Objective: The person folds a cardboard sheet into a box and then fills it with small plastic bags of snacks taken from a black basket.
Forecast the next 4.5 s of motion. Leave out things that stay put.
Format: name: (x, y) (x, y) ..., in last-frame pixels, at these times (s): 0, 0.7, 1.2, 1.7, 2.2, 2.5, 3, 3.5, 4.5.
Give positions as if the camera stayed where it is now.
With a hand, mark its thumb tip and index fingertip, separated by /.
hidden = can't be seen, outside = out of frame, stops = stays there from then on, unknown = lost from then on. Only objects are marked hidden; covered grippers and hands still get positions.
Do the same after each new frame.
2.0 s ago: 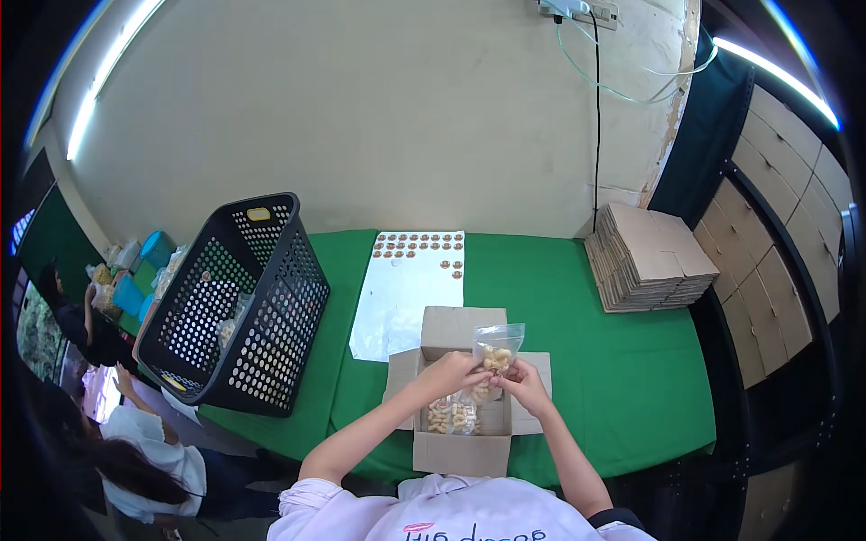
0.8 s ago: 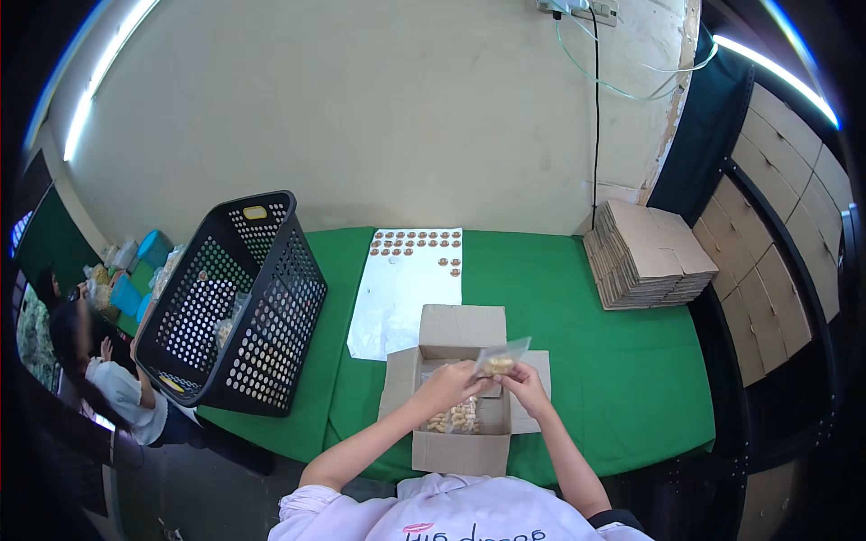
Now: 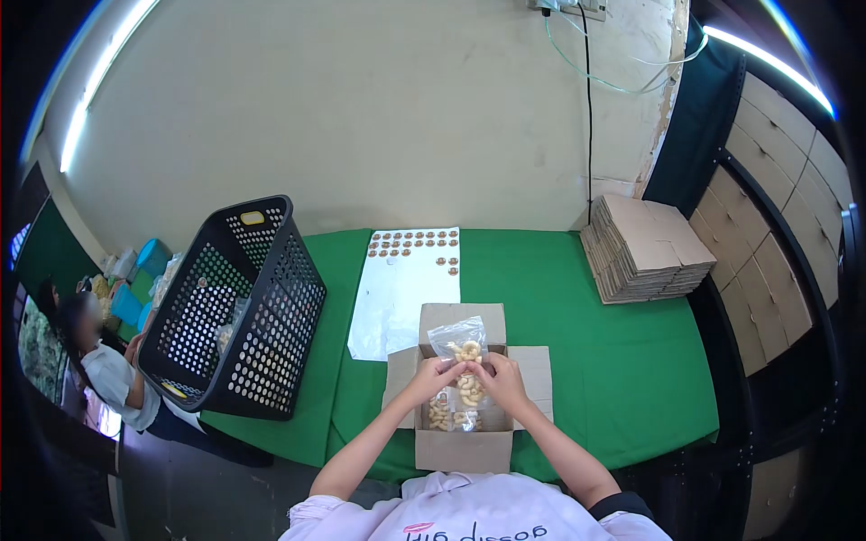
left hand: (463, 367)/(465, 371) (475, 361)/(473, 366) (468, 349)/(464, 354) (467, 346)/(467, 354) (477, 360)/(478, 354) (475, 362)/(474, 355) (475, 362)/(474, 356) (480, 377)/(475, 359) (473, 375)/(473, 372)
right hand: (471, 365)/(484, 367) (484, 361)/(489, 372) (477, 348)/(485, 360) (480, 344)/(476, 352) (484, 356)/(482, 358) (487, 356)/(482, 359) (484, 367)/(482, 358) (483, 362)/(483, 360) (472, 387)/(478, 369)

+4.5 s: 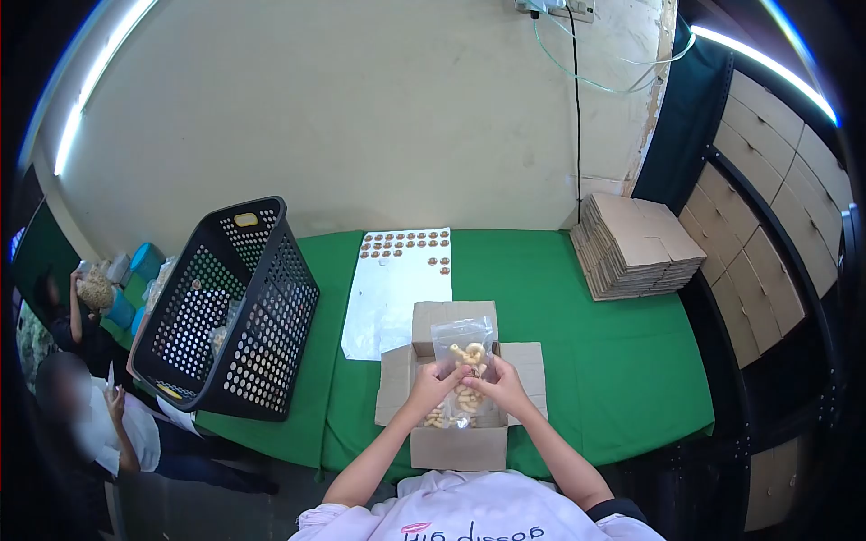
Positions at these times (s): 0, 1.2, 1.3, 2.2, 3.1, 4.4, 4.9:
clear zip bag of cashews: (467, 367) (465, 391) (459, 392) (469, 357) (453, 381) (465, 361) (472, 365)
left hand: (467, 369)/(467, 367) (462, 363)/(462, 362) (457, 362)/(456, 361) (474, 377)/(454, 338) (449, 354)/(449, 356) (456, 372)/(458, 356) (469, 383)/(474, 384)
right hand: (466, 381)/(471, 364) (471, 365)/(474, 367) (471, 365)/(474, 364) (480, 354)/(486, 360) (464, 368)/(474, 369) (496, 338)/(500, 329) (490, 352)/(487, 356)

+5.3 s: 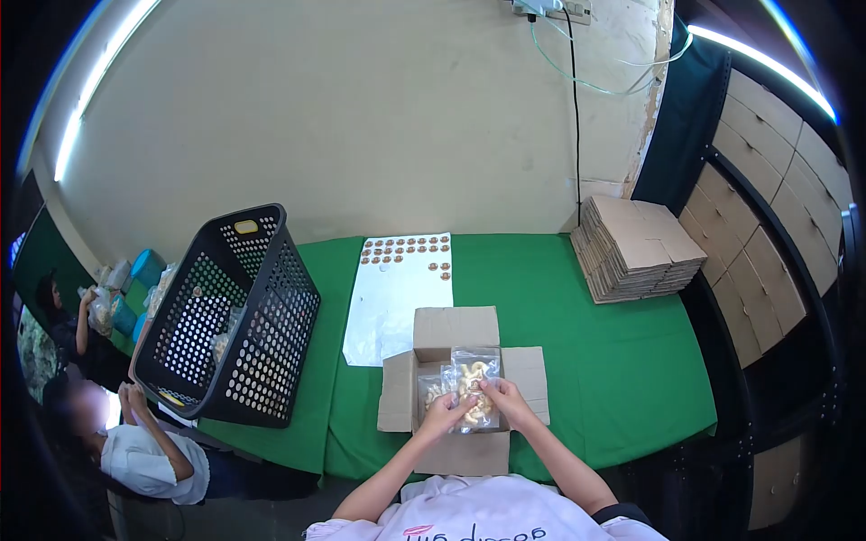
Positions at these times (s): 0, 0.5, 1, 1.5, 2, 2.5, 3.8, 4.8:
clear zip bag of cashews: (476, 388) (475, 390) (469, 399) (467, 400) (447, 396) (417, 406) stops
clear zip bag of cashews: hidden hidden hidden hidden hidden hidden (232, 365) (159, 294)
left hand: (474, 399)/(473, 404) (473, 404)/(466, 411) (467, 417)/(457, 387) (462, 426)/(455, 390) (434, 415)/(432, 384) (183, 373)/(151, 354) (165, 373)/(165, 364) (162, 372)/(163, 368)
right hand: (481, 383)/(478, 386) (478, 401)/(487, 390) (482, 414)/(479, 379) (471, 425)/(475, 387) (464, 425)/(469, 387) (478, 399)/(470, 393) (244, 376)/(243, 363) (167, 290)/(168, 288)

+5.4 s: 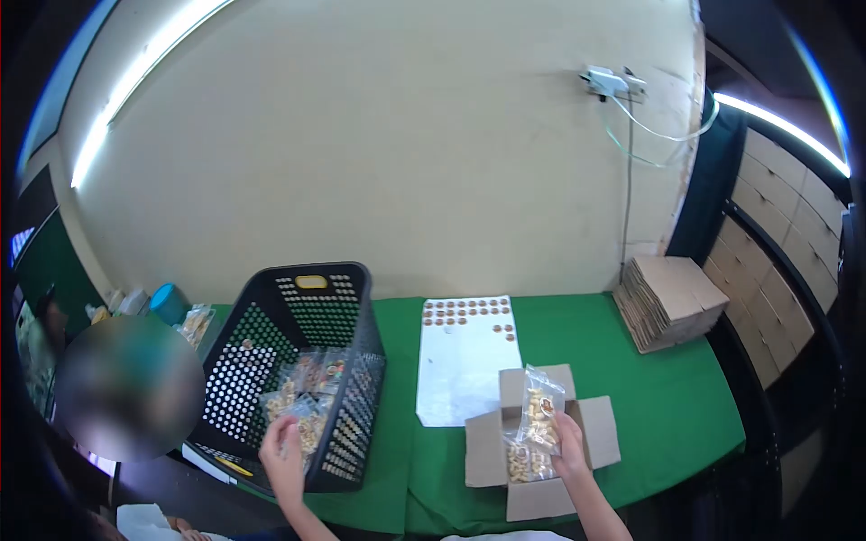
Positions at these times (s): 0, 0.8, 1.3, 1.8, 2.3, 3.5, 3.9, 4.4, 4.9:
clear zip bag of cashews: (541, 410) (564, 434) (560, 423) (566, 427) (563, 426) (557, 426) stops
left hand: (290, 427)/(292, 421) (560, 438)/(556, 436) (556, 431)/(552, 427) (565, 432)/(560, 429) (559, 420)/(557, 419) (557, 429)/(553, 426) stops
right hand: (560, 414)/(549, 413) (571, 434)/(571, 430) (570, 420)/(569, 420) (570, 416)/(571, 418) (569, 418)/(567, 417) (564, 418)/(564, 414) stops

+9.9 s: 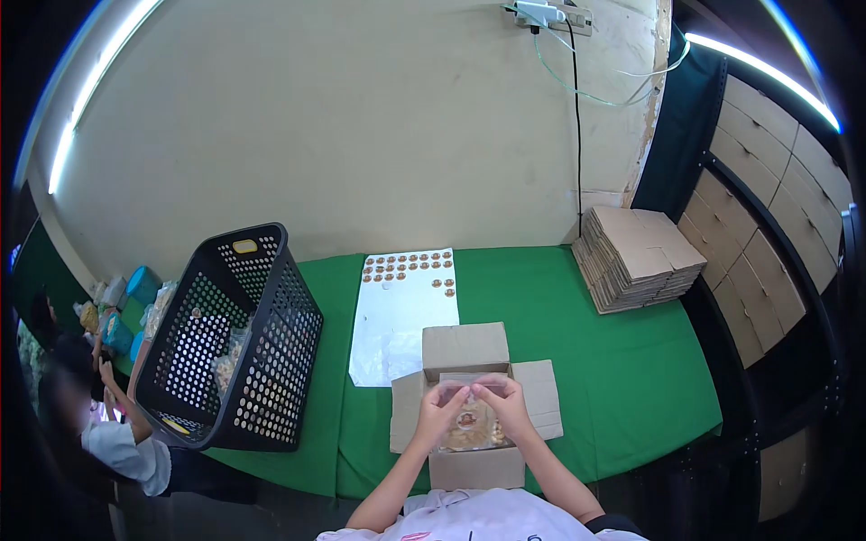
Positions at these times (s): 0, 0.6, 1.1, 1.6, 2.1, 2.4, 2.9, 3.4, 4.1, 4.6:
left hand: (466, 391)/(467, 389) (450, 383)/(451, 381) (433, 377)/(442, 377) (480, 409)/(464, 369) (466, 389)/(468, 385) (461, 385)/(460, 384) (441, 381)/(444, 390) (439, 378)/(447, 386) (475, 412)/(480, 401) (471, 413)/(473, 412)
right hand: (475, 389)/(473, 383) (480, 383)/(481, 382) (482, 389)/(481, 390) (470, 391)/(469, 383) (473, 392)/(476, 385) (477, 387)/(473, 388) (477, 398)/(467, 395) (479, 409)/(467, 403) (488, 387)/(489, 375) (499, 375)/(493, 375)

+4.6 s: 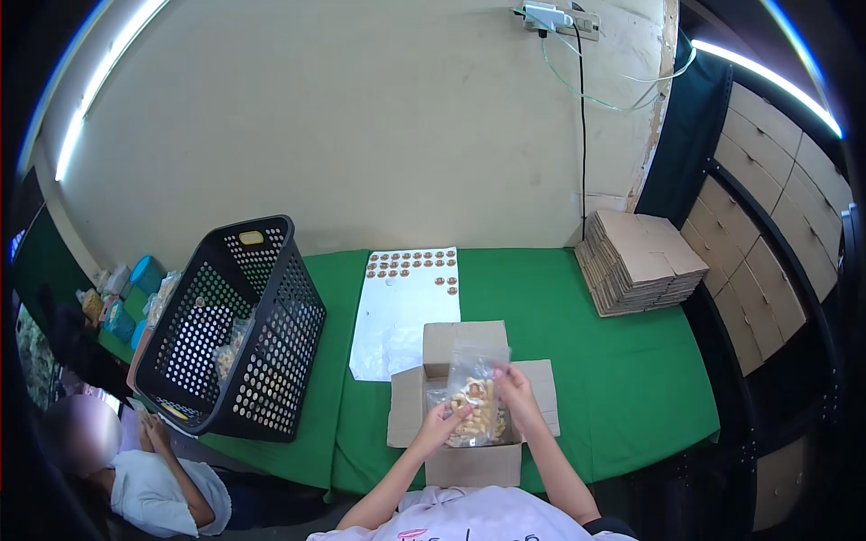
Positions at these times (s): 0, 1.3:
clear zip bag of cashews: (475, 395) (456, 406)
left hand: (468, 407)/(470, 407) (446, 406)/(457, 415)
right hand: (497, 370)/(491, 370) (470, 433)/(470, 443)

